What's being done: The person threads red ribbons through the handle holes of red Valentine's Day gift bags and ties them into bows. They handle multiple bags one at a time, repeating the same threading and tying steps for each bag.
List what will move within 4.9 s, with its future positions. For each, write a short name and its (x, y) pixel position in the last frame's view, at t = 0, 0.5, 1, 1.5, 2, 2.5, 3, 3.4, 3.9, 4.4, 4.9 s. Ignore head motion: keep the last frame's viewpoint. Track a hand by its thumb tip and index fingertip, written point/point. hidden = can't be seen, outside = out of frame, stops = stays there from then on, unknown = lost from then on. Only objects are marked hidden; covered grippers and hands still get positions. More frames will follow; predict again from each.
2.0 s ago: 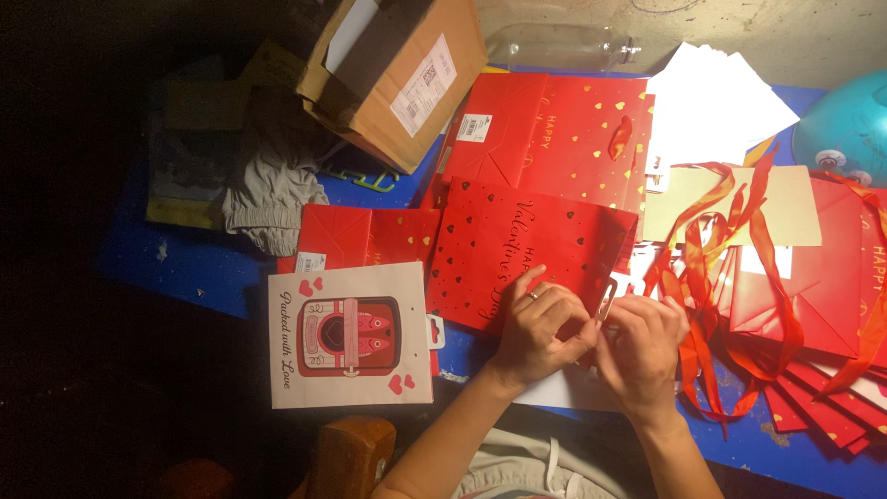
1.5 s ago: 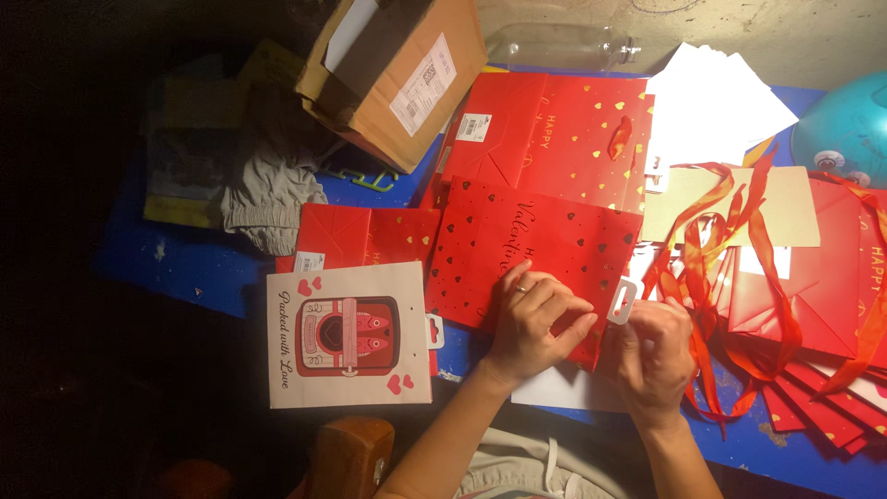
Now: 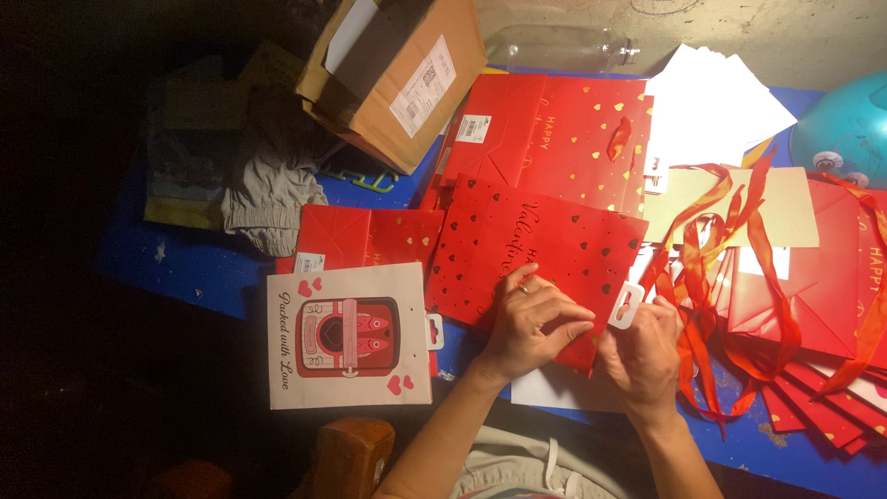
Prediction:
red Valentine's gift bag: (532, 270) (533, 270) (535, 271) (535, 270) (535, 270) (535, 262) (577, 252) (425, 275) (385, 279) (387, 287) (387, 287)
red Valentine's gift bag: (547, 141) (547, 141) (547, 141) (547, 141) (547, 141) (547, 141) (547, 141) (547, 141) (547, 141) (549, 140) (538, 206)
red ribbon handle: hidden hidden hidden hidden (627, 308) (653, 345) hidden hidden hidden hidden hidden
red ribbon handle: (619, 137) (619, 137) (619, 137) (619, 137) (619, 137) (619, 137) (619, 137) (619, 137) (619, 137) (623, 148) (632, 239)
left hand: (591, 327)/(586, 321) (588, 326)/(591, 313) (592, 329)/(584, 324) (590, 333)/(585, 327) (594, 336)/(594, 295) (583, 321)/(591, 289) (646, 367)/(660, 342) (620, 361)/(628, 337) (550, 287)/(550, 267) (569, 285)/(545, 240) (622, 305)/(622, 267)
right hand: (605, 330)/(616, 311) (599, 335)/(606, 320) (609, 332)/(611, 323) (619, 333)/(619, 333) (634, 336)/(626, 318) (700, 327)/(743, 289) (712, 326)/(735, 260) (593, 296)/(523, 277) (547, 275)/(551, 232) (583, 202)/(597, 166) (636, 293)/(626, 267)

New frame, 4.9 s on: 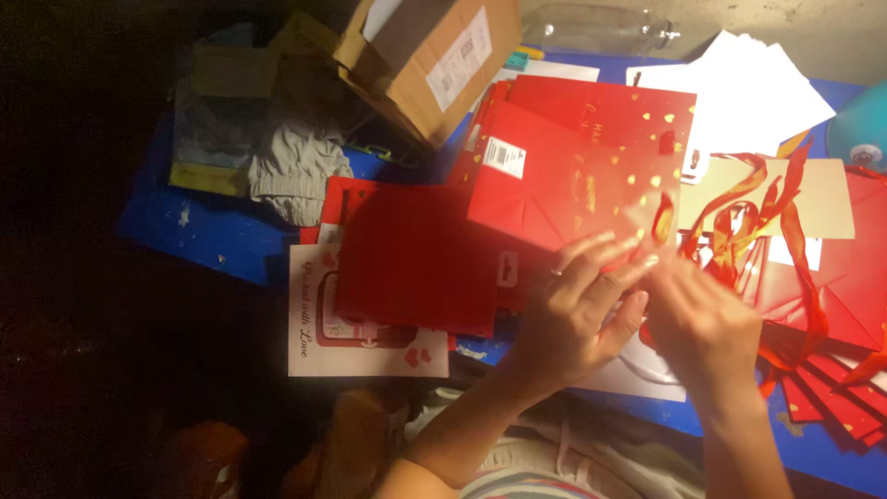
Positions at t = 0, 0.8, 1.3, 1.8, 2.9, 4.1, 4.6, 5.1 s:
red Valentine's gift bag: (571, 183) (570, 292) (563, 290) (564, 291) (555, 293) stops
red ribbon handle: (664, 220) (652, 294) (633, 302) (621, 306) (614, 304) (608, 297) (608, 284) (588, 291)
left hand: (640, 293)/(644, 254) (646, 305)/(627, 293) (627, 321)/(612, 312) (613, 323)/(601, 311) (580, 328)/(565, 319) (623, 308)/(620, 288) (615, 308)/(602, 279) (604, 296)/(596, 288)
right hand: (652, 283)/(645, 257) (685, 303)/(690, 272) (647, 306)/(660, 273) (635, 307)/(638, 295) (633, 306)/(652, 277) (633, 313)/(632, 296) stops

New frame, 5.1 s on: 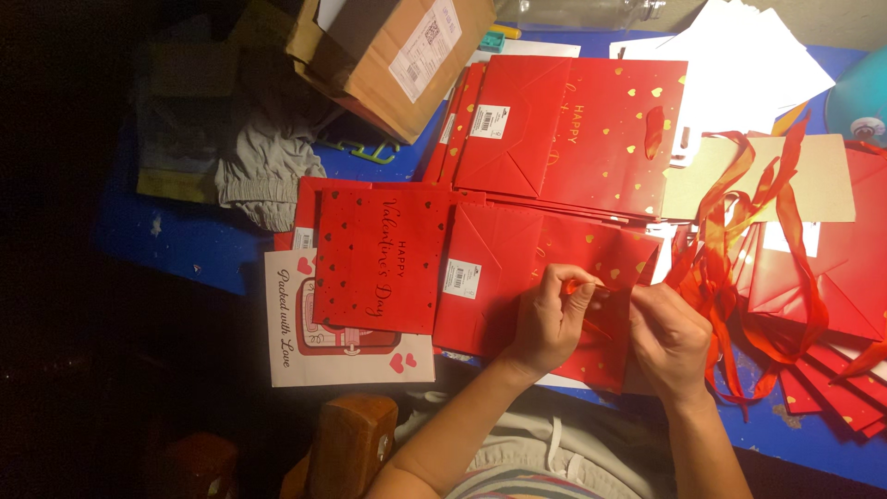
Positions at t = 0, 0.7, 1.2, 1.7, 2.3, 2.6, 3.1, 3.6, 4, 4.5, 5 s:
red Valentine's gift bag: (541, 291) (541, 290) (541, 291) (542, 291) (542, 290) (543, 286) (543, 285) (569, 288) (557, 266) stops
red ribbon handle: (577, 287) (574, 271) (566, 259) (544, 262) (544, 257) (547, 259) (526, 268) (587, 223) (580, 217) (561, 218) (572, 224)
left hand: (599, 285)/(591, 276) (608, 289)/(601, 283) (618, 296)/(612, 276) (616, 293)/(607, 275) (611, 285)/(602, 280) (614, 290)/(612, 278) (588, 275)/(580, 263) (634, 342)/(631, 321) (626, 311)/(616, 301) (619, 307)/(600, 301) (633, 326)/(592, 314)
right hand: (627, 302)/(626, 287) (630, 301)/(629, 285) (630, 300)/(628, 286) (631, 298)/(632, 284) (629, 295)/(631, 284) (634, 292)/(632, 283) (648, 283)/(646, 267) (666, 292)/(671, 280) (667, 291)/(667, 270) (647, 317)/(632, 295) (640, 320)/(630, 304)

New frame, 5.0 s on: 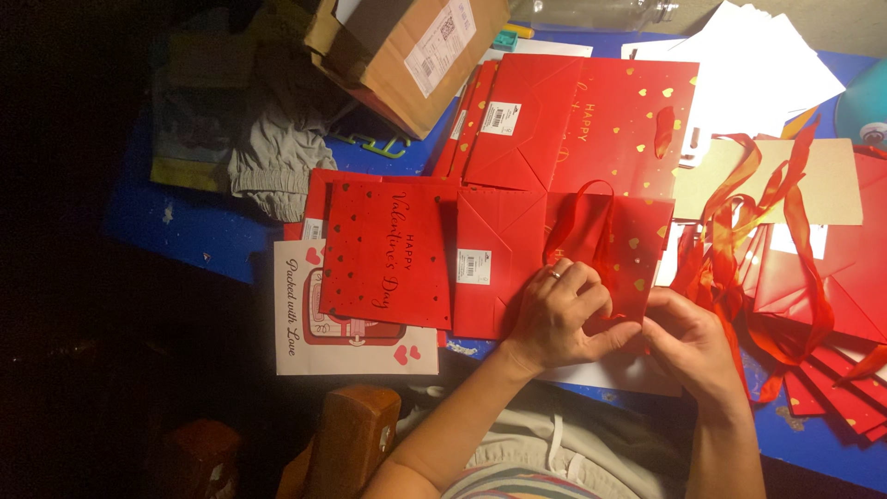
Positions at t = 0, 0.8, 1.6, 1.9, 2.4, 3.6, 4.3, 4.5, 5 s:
red ribbon handle: (578, 225) (583, 229) (594, 240) (595, 249) (598, 268) (628, 318) hidden hidden hidden
left hand: (636, 327)/(595, 315) (625, 311)/(597, 308) (618, 305)/(594, 309) (620, 310)/(597, 312) (619, 311)/(602, 309) (617, 310)/(601, 314) (624, 312)/(600, 316) (630, 314)/(615, 311) (628, 314)/(629, 304)
right hand: (643, 323)/(633, 307) (632, 309)/(633, 300) (634, 304)/(632, 298) (630, 316)/(635, 295) (636, 315)/(642, 295) (631, 326)/(630, 306) (626, 320)/(631, 309) (645, 303)/(653, 298) (666, 291)/(671, 285)

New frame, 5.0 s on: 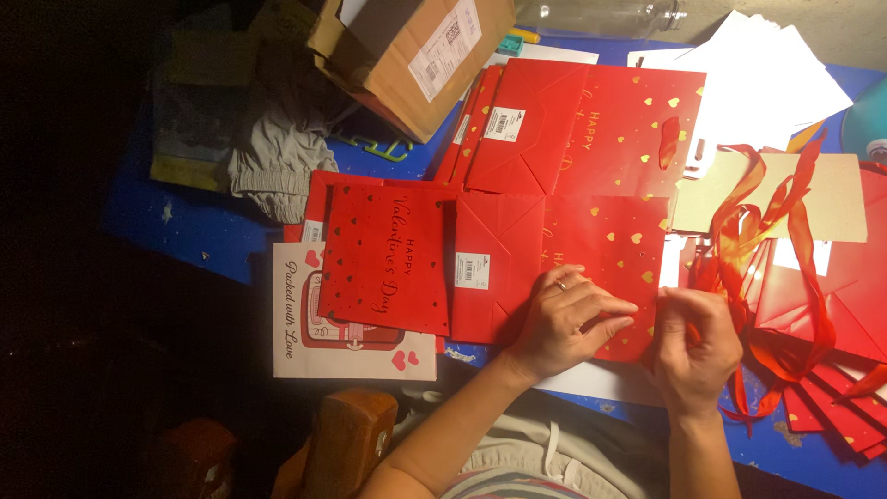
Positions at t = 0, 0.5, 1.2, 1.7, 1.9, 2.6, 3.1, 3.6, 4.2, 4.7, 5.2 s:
red Valentine's gift bag: (557, 274) (554, 275) (557, 275) (557, 275) (556, 275) (565, 276) (557, 272) (573, 292) (549, 285) stops
red ribbon handle: hidden hidden hidden hidden hidden (641, 364) (681, 333) hidden hidden hidden hidden
red ribbon handle: hidden hidden hidden hidden hidden hidden hidden hidden (639, 297) (622, 303) (625, 331)
left hand: (627, 323)/(628, 312) (624, 318)/(621, 312) (628, 324)/(628, 315) (632, 333)/(622, 321) (632, 333)/(620, 322) (644, 346)/(614, 310) (602, 310)/(592, 298) (615, 384)/(608, 371) (639, 315)/(620, 292) (624, 312)/(611, 311) (607, 341)/(600, 339)
right hand: (665, 300)/(671, 294) (642, 329)/(649, 297) (656, 311)/(661, 302) (652, 322)/(645, 311) (649, 320)/(642, 314) (630, 338)/(639, 323) (805, 288)/(812, 265) (682, 329)/(690, 297) (654, 320)/(655, 281) (663, 306)/(679, 283) (636, 323)/(631, 302)

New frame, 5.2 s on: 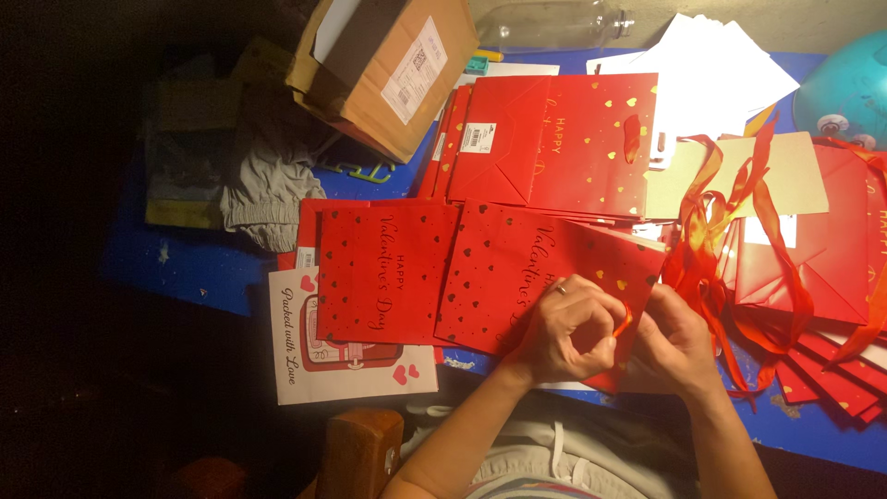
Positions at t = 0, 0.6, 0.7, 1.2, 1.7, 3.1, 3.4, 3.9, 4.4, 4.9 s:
red ribbon handle: (622, 323) (609, 325) (598, 326) (610, 312) (634, 294) (594, 291) (575, 296) (587, 304) (584, 295) (576, 299)
left hand: (606, 335)/(599, 333) (586, 339)/(577, 339) (576, 333)/(567, 335) (565, 304)/(558, 308) (612, 296)/(610, 273) (613, 296)/(600, 277) (598, 282)/(582, 277) (609, 299)/(606, 282) (606, 299)/(596, 269) (603, 293)/(590, 279)
right hand: (634, 315)/(626, 295) (646, 314)/(638, 310) (643, 318)/(634, 318) (657, 318)/(647, 316) (647, 304)/(635, 295) (631, 306)/(626, 291) (634, 308)/(627, 293) (631, 309)/(627, 292) (626, 319)/(625, 289) (626, 314)/(620, 295)

